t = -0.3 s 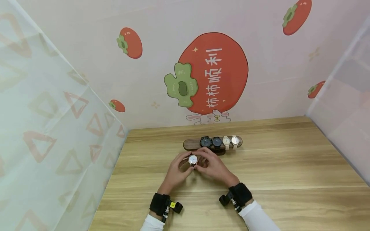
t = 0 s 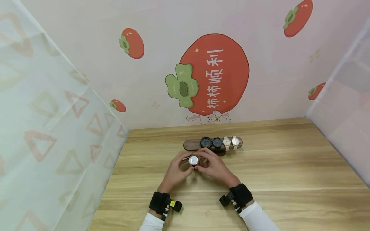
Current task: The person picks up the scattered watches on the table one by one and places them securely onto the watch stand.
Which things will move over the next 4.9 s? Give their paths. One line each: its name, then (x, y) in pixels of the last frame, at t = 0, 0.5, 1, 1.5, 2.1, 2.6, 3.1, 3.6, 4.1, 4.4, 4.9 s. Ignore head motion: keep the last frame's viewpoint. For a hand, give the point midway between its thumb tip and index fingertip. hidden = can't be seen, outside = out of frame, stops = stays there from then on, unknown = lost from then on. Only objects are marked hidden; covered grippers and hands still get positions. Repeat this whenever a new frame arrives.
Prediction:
white-faced watch with dark strap: (193, 160) (190, 158) (183, 155) (181, 152) (181, 149) (183, 147) (185, 145) (186, 145) (187, 145) stops
left hand: (191, 161) (188, 159) (181, 156) (179, 153) (179, 150) (180, 148) (182, 146) (184, 146) (185, 146) (186, 146) (188, 145)
right hand: (191, 162) (195, 159) (214, 147) (233, 139) stops

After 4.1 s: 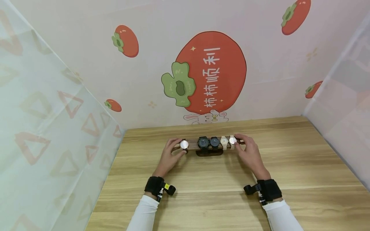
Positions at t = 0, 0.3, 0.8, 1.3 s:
white-faced watch with dark strap: (184, 145) (185, 145) (187, 145) (193, 145)
left hand: (182, 146) (183, 146) (185, 145) (191, 146)

